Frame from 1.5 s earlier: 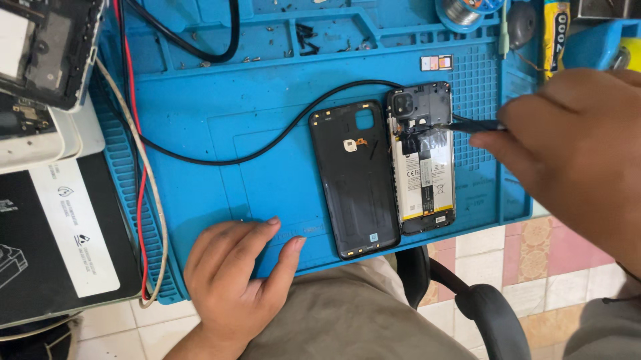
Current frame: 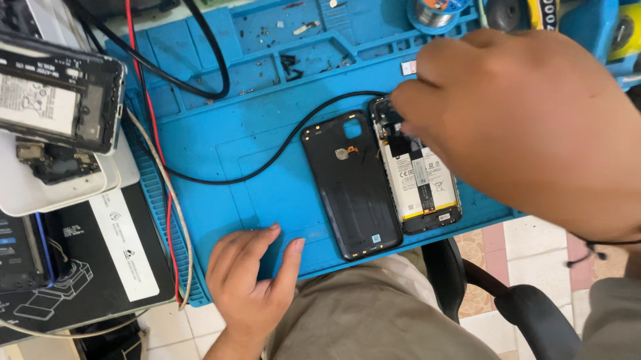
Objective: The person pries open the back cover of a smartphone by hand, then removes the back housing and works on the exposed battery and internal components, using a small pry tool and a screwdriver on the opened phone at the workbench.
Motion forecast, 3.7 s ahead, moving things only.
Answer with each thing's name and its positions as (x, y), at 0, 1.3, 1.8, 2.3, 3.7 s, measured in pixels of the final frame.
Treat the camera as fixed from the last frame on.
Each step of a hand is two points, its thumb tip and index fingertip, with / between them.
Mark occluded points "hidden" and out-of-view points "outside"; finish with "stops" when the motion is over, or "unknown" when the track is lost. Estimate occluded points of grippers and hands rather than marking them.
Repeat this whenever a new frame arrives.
black phone back cover: (352, 185) (352, 185) (352, 185) (352, 185) (353, 167)
opened smartphone with yellow-edged battery: (418, 168) (418, 168) (418, 168) (418, 168) (411, 156)
metal tweezers: hidden (481, 44) (466, 54) (491, 65) (448, 126)
left hand: (296, 242)/(275, 230) outside unknown
right hand: (416, 130)/(436, 114) (482, 45)/(493, 44) (469, 62)/(484, 56) (508, 87)/(508, 72) (422, 178)/(439, 159)

